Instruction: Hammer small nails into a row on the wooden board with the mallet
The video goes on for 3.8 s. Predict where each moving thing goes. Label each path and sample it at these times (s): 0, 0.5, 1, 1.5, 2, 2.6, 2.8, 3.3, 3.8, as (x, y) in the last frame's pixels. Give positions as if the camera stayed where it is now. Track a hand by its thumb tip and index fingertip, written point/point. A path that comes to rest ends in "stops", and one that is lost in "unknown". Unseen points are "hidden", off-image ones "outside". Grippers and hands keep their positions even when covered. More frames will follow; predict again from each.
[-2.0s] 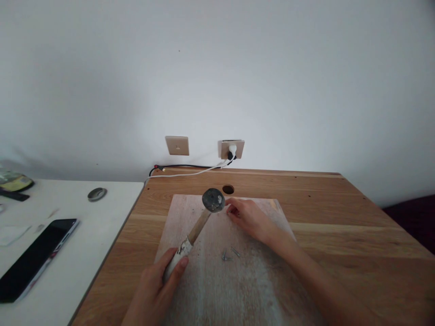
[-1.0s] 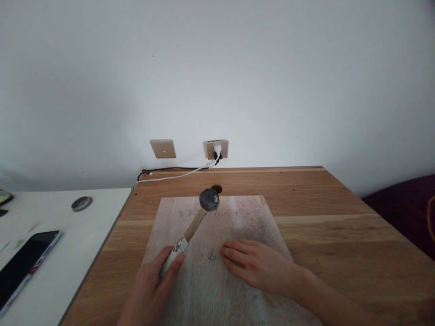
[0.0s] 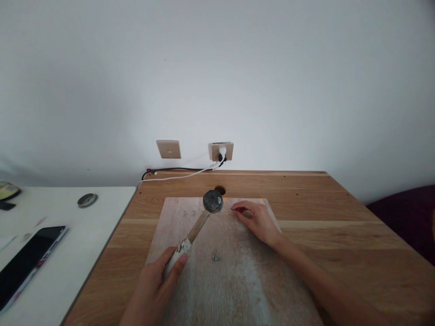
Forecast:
mallet with black head and white-wrapped wooden handle: (196, 228) (203, 228) (209, 227) (205, 226) (209, 227) (219, 226) (226, 227) (212, 221) (213, 224)
small metal nail: hidden hidden hidden (233, 238) (239, 214) stops
small metal nail: hidden hidden hidden (226, 253) (226, 253) (226, 253) (226, 253) (233, 242) (253, 215)
left hand: (185, 255)/(187, 259) (192, 253)/(195, 257) (199, 251)/(199, 256) (196, 251)/(196, 257) (200, 251)/(200, 256) (207, 249)/(208, 256) (214, 248)/(213, 256) (205, 244)/(202, 255) (204, 245)/(204, 254)
right hand: (237, 211)/(232, 211) (231, 215)/(229, 210) (235, 245)/(227, 246) (241, 242)/(234, 244) (244, 215)/(238, 214) (243, 216)/(242, 211) (256, 217)/(252, 208) (234, 245)/(232, 250) (257, 216)/(250, 216)

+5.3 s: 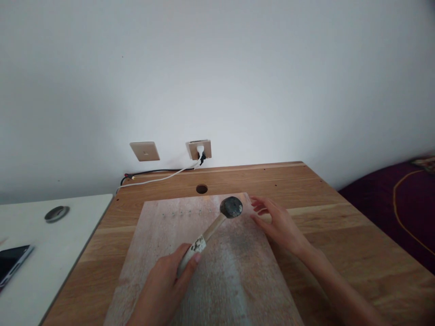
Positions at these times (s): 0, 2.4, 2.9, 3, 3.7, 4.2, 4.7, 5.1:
mallet with black head and white-wrapped wooden handle: (211, 229) (353, 244) (295, 236) (272, 241) (239, 267) stops
pale wooden board: (201, 259) (326, 245) (271, 242) (249, 244) (215, 259) stops
left hand: (199, 253)/(200, 258) (287, 276)/(281, 246) (231, 269)/(231, 252) (205, 276)/(206, 259) (173, 222)/(179, 214) (181, 220)/(187, 224) (186, 212)/(187, 217) (186, 214)/(187, 220)

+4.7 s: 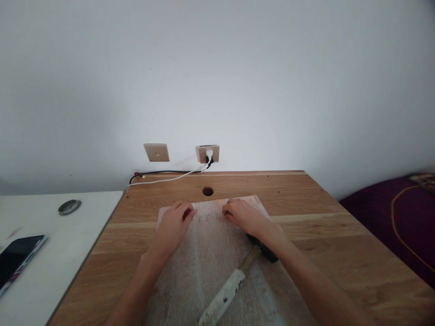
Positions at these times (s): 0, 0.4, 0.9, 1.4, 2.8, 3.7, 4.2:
mallet with black head and white-wrapped wooden handle: (245, 266) (245, 266) (245, 266) (245, 266) (243, 268) (236, 269) (175, 265)
pale wooden board: (220, 258) (220, 258) (220, 258) (220, 258) (220, 258) (217, 261) (164, 263)
left hand: (195, 212)/(195, 217) (194, 213)/(195, 220) (200, 218)/(201, 223) (190, 218)/(190, 225) (223, 249)/(228, 236) (147, 289)/(148, 268) (82, 272)/(89, 270)
right hand: (229, 213)/(225, 219) (219, 214)/(216, 219) (211, 217)/(207, 222) (212, 218)/(207, 222) (267, 251)/(257, 247) (280, 295)/(274, 270) (228, 306)/(221, 290)

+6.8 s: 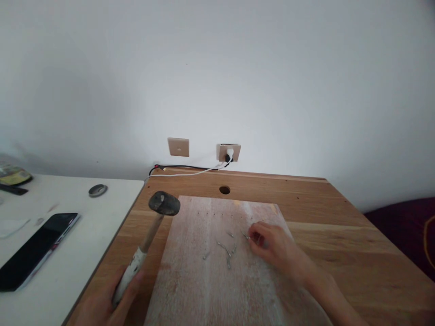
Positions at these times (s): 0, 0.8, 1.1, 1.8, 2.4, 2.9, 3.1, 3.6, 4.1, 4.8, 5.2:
mallet with black head and white-wrapped wooden handle: hidden hidden (150, 246) (177, 228) (166, 227) (167, 230) (169, 231) (188, 226) (185, 225) (177, 229) (187, 225)
small metal nail: (247, 237) (197, 212) (195, 213) (197, 213) (199, 213) hidden hidden hidden hidden hidden hidden
small metal nail: (230, 235) (230, 235) (230, 235) (230, 235) (208, 213) (206, 212) (207, 211) hidden hidden (207, 214) hidden
small metal nail: hidden hidden hidden hidden hidden hidden hidden (246, 236) (243, 235) (214, 214) (215, 213)
right hand: (253, 240)/(251, 245) (200, 213)/(197, 219) (200, 214)/(193, 212) (226, 215)/(221, 211) (215, 214)/(211, 216) (209, 212)/(204, 211) (210, 214)/(202, 208) (227, 216)/(216, 202) (250, 242)/(243, 248) (219, 214)/(215, 216) (216, 216)/(213, 207)

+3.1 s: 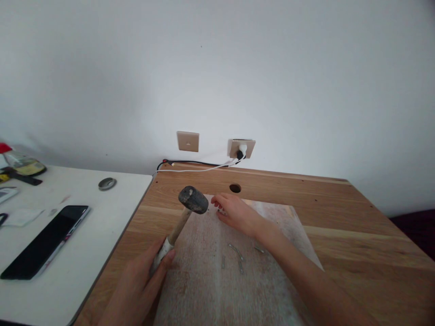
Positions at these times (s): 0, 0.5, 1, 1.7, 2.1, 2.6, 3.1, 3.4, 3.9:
mallet with black head and white-wrapped wooden handle: (178, 229) (198, 225) (194, 223) (186, 228) (197, 224) (205, 224) (192, 224) (193, 225) (216, 226)
small metal nail: hidden (259, 239) (255, 237) (224, 213) (224, 212) (224, 213) (224, 213) (224, 213) hidden
small metal nail: (261, 251) (261, 251) (261, 251) (261, 251) (261, 251) (259, 249) (232, 211) (231, 212) hidden
left hand: (174, 250)/(178, 246) (189, 246)/(190, 237) (188, 244)/(188, 235) (180, 249)/(184, 241) (189, 245)/(191, 236) (197, 245)/(197, 235) (186, 245)/(187, 235) (187, 246)/(188, 237) (208, 245)/(207, 235)
right hand: (220, 213)/(211, 207) (238, 216)/(226, 200) (263, 245)/(255, 251) (229, 213)/(224, 215) (226, 215)/(223, 205) (266, 251)/(264, 253) (238, 213)/(230, 212) (234, 214)/(230, 214) (254, 233)/(247, 231)

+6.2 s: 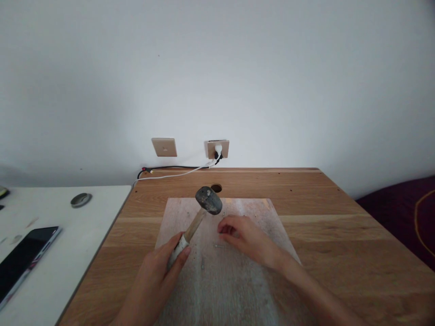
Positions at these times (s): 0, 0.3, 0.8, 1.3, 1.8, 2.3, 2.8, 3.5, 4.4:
mallet with black head and white-wrapped wooden handle: (193, 226) (199, 225) (200, 226) (218, 226) (207, 219) (215, 222) (216, 223) (209, 212) (222, 221)
small metal nail: (219, 232) (234, 212) (232, 215) hidden hidden hidden hidden hidden hidden
small metal nail: (215, 244) (215, 244) (215, 244) (215, 244) (221, 237) (250, 213) (250, 215) hidden hidden
small metal nail: (203, 264) (203, 264) (203, 264) (203, 264) (203, 264) (203, 264) hidden hidden (254, 214)
left hand: (188, 247)/(189, 237) (193, 245)/(197, 238) (194, 249)/(198, 240) (209, 247)/(210, 235) (203, 240)/(201, 230) (210, 242)/(210, 239) (212, 244)/(212, 238) (205, 230)/(204, 222) (218, 241)/(218, 241)
right hand: (225, 233)/(219, 235) (238, 212)/(233, 212) (237, 216)/(232, 216) (244, 218)/(241, 204) (223, 243)/(217, 248) (248, 214)/(244, 215) (246, 216)/(242, 215) (197, 285)/(198, 285) (260, 216)/(254, 216)

